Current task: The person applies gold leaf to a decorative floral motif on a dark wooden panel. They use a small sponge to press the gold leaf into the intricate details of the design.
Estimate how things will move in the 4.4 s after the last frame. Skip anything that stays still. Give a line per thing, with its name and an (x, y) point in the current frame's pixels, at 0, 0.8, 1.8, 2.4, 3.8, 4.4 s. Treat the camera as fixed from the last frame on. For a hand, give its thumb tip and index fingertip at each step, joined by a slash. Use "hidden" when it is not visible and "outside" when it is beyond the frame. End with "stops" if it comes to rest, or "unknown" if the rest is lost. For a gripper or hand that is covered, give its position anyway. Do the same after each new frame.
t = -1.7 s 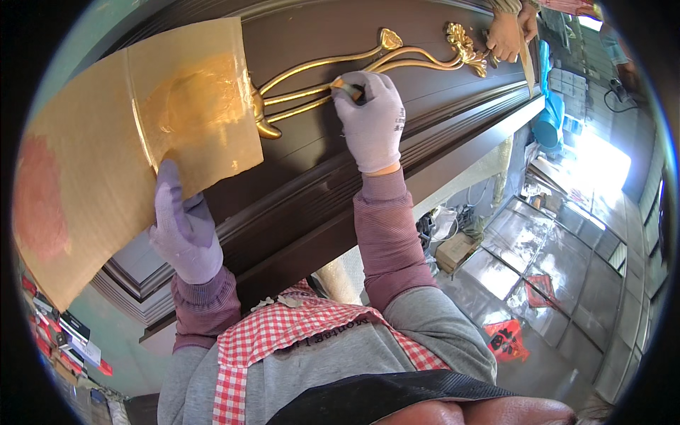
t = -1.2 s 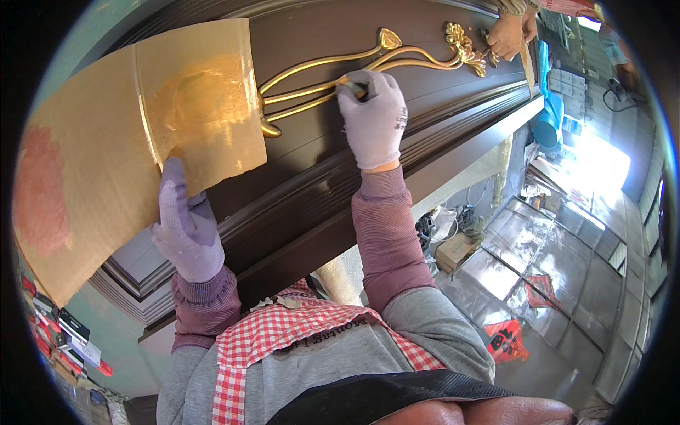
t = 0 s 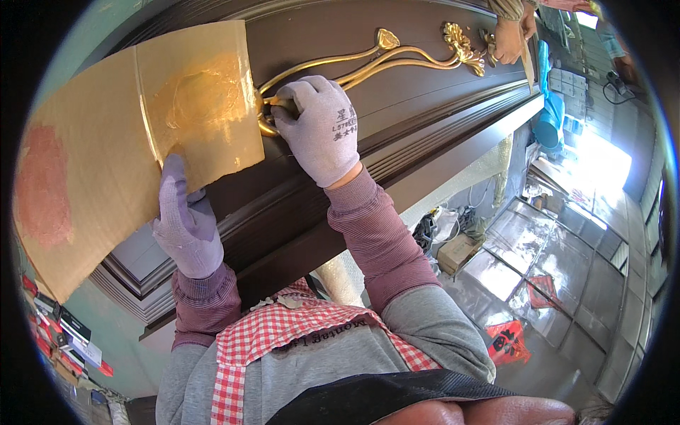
paint-stained cardboard palette: (133, 151) (148, 133) (145, 139) (144, 138) (147, 132) (151, 130)
small gold-stained sponge: (273, 102) (220, 126) (322, 64) (302, 69) (255, 85) (229, 135)
left hand: (184, 186)/(176, 155) (222, 174)/(216, 152) (194, 190)/(190, 158) (193, 188)/(190, 158) (202, 185)/(208, 150) (220, 176)/(211, 155)
right hand: (283, 111)/(287, 97) (244, 139)/(235, 120) (328, 67)/(334, 61) (312, 71)/(315, 64) (273, 98)/(271, 77) (255, 143)/(242, 125)

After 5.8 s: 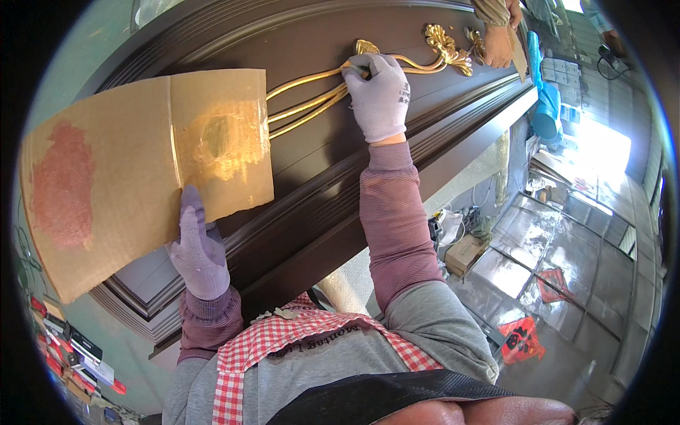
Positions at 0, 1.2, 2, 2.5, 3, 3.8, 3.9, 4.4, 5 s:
small gold-stained sponge: (350, 67) (362, 48) (384, 57) (371, 57) (383, 55) (379, 56) (383, 55) (380, 54) (378, 51)
right hand: (346, 72)/(352, 67) (367, 52)/(369, 42) (381, 59)/(383, 53) (377, 61)/(379, 55) (384, 59)/(385, 53) (381, 59)/(382, 54) (386, 59)/(387, 53) (383, 57)/(383, 51) (378, 56)/(378, 49)

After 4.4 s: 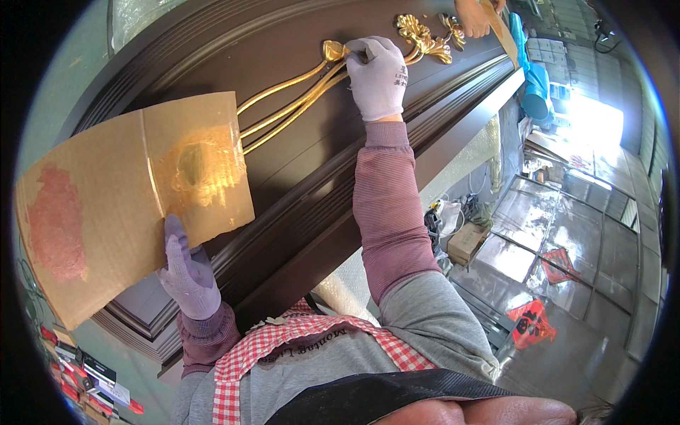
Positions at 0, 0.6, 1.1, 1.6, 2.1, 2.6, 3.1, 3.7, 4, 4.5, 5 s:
paint-stained cardboard palette: (133, 198) (134, 199) (134, 198) (130, 198) (129, 201) (133, 200) (133, 200) (131, 191) (137, 180) (103, 216) outside
small gold-stained sponge: (350, 52) (347, 49) (331, 49) (344, 74) (312, 98) (334, 76) (316, 90) (327, 79) (352, 68) (374, 252) (352, 343)
left hand: (186, 235)/(171, 223) (183, 238)/(169, 223) (181, 240)/(169, 221) (182, 235)/(163, 225) (185, 238)/(160, 228) (188, 237)/(162, 230) (187, 240)/(164, 227) (178, 236)/(162, 218) (184, 222)/(174, 201) (176, 232)/(151, 207) outside/(162, 408)
right hand: (354, 54)/(352, 48) (347, 54)/(347, 46) (338, 50)/(337, 43) (345, 78)/(350, 71) (323, 96)/(324, 87) (335, 81)/(337, 71) (323, 88)/(322, 81) (330, 84)/(330, 76) (346, 77)/(356, 69) (371, 264)/(380, 243) (353, 347)/(352, 339)

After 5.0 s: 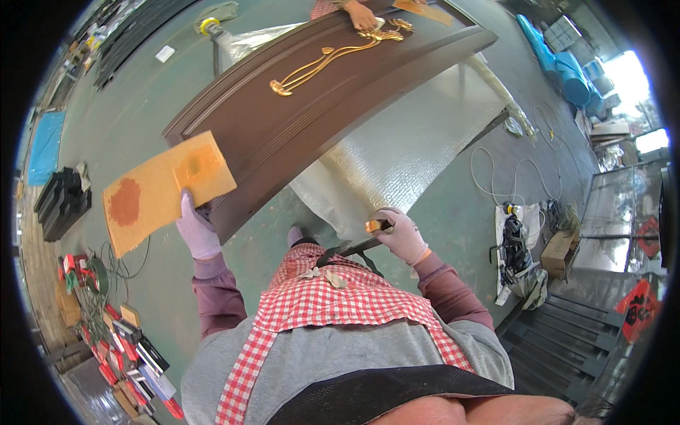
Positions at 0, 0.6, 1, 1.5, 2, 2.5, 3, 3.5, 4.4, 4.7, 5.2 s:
paint-stained cardboard palette: (168, 189) (115, 258) (109, 295) (87, 247) (66, 226) (62, 148) (59, 127) (60, 109) (60, 104) (71, 84) (75, 70)
small gold-stained sponge: (374, 225) (247, 227) (163, 261) (148, 227) (89, 197) (107, 118) (92, 82) (82, 81) hidden hidden hidden
left hand: (184, 189)/(191, 179) (130, 276)/(134, 261) (114, 299)/(123, 290) (89, 256)/(96, 247) (74, 232)/(70, 234) (64, 150)/(70, 146) (63, 123)/(67, 121) (64, 104)/(67, 102) (61, 103)/(65, 100) (70, 87)/(73, 87) (73, 74)/(77, 73)
right hand: (377, 234)/(373, 219) (249, 235)/(249, 227) (165, 269)/(165, 259) (146, 233)/(149, 226) (90, 198)/(89, 196) (106, 120)/(109, 118) (91, 82)/(94, 82) (81, 81)/(82, 81) (67, 91)/(67, 93) (73, 78)/(74, 79) (77, 68)/(78, 68)

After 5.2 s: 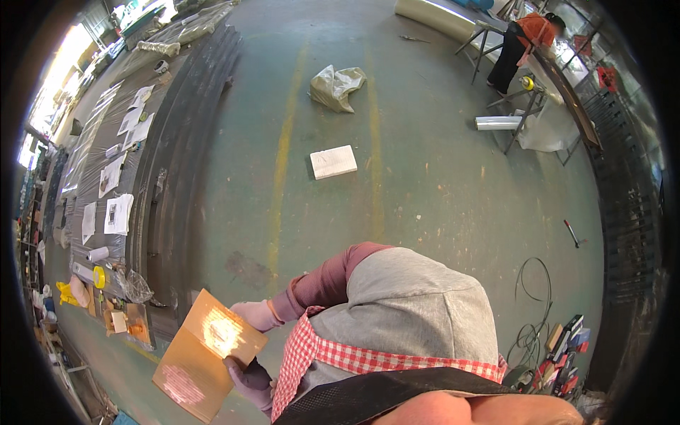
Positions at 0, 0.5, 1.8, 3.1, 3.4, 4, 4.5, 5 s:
paint-stained cardboard palette: (207, 356) (161, 386) (146, 401) (114, 373) (115, 374) (117, 377) (119, 373) (122, 380)
small cup of gold paint: (136, 329) (136, 329) (141, 324) (99, 358) (100, 359) (99, 356) (106, 344) (145, 318)
left hand: (228, 367)/(230, 349) (167, 387)/(170, 369) (146, 398)/(152, 396) (116, 369)/(118, 362) (116, 371)/(118, 363) (118, 374)/(120, 367) (122, 370)/(124, 363) (125, 378)/(127, 374)
right hand: (228, 338)/(226, 336) (182, 347)/(180, 346) (153, 326)/(146, 318) (105, 345)/(94, 349) (105, 347)/(95, 351) (108, 351)/(95, 349) (114, 340)/(101, 336) (150, 323)/(145, 311)

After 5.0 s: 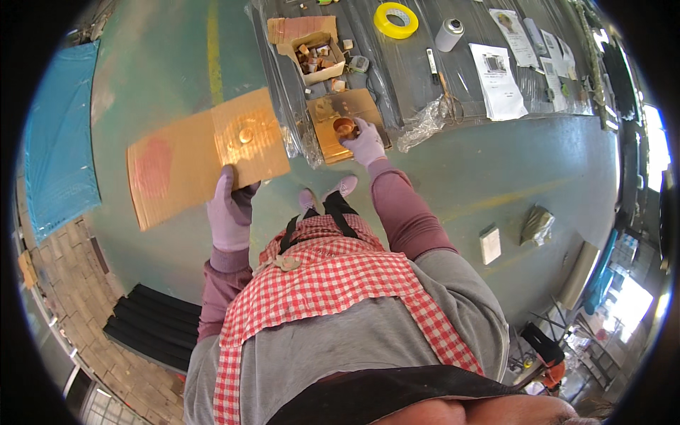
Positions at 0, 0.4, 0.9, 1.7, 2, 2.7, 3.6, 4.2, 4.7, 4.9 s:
paint-stained cardboard palette: (206, 155) (214, 145) (404, 226) (426, 399) (441, 401) (463, 408) (493, 405) (497, 405) (496, 411) (491, 418)
small gold-stained sponge: hidden hidden (401, 289) hidden hidden (397, 424) outside outside outside outside
small cup of gold paint: (346, 130) (329, 132) hidden hidden hidden hidden hidden hidden hidden hidden
left hand: (223, 170)/(233, 161) (228, 170)/(240, 160) (385, 246)/(397, 253) (412, 403)/(408, 401) (430, 404)/(425, 402) (458, 410)/(452, 409) (490, 406)/(487, 405) (495, 406)/(494, 404) (493, 413)/(492, 412) (488, 420)/(486, 420)
right hand: (342, 142)/(353, 119) (335, 149)/(347, 124) (407, 286)/(404, 279) (401, 400)/(410, 403) (419, 402)/(424, 404) (397, 424)/outside outside outside/(474, 424) outside outside

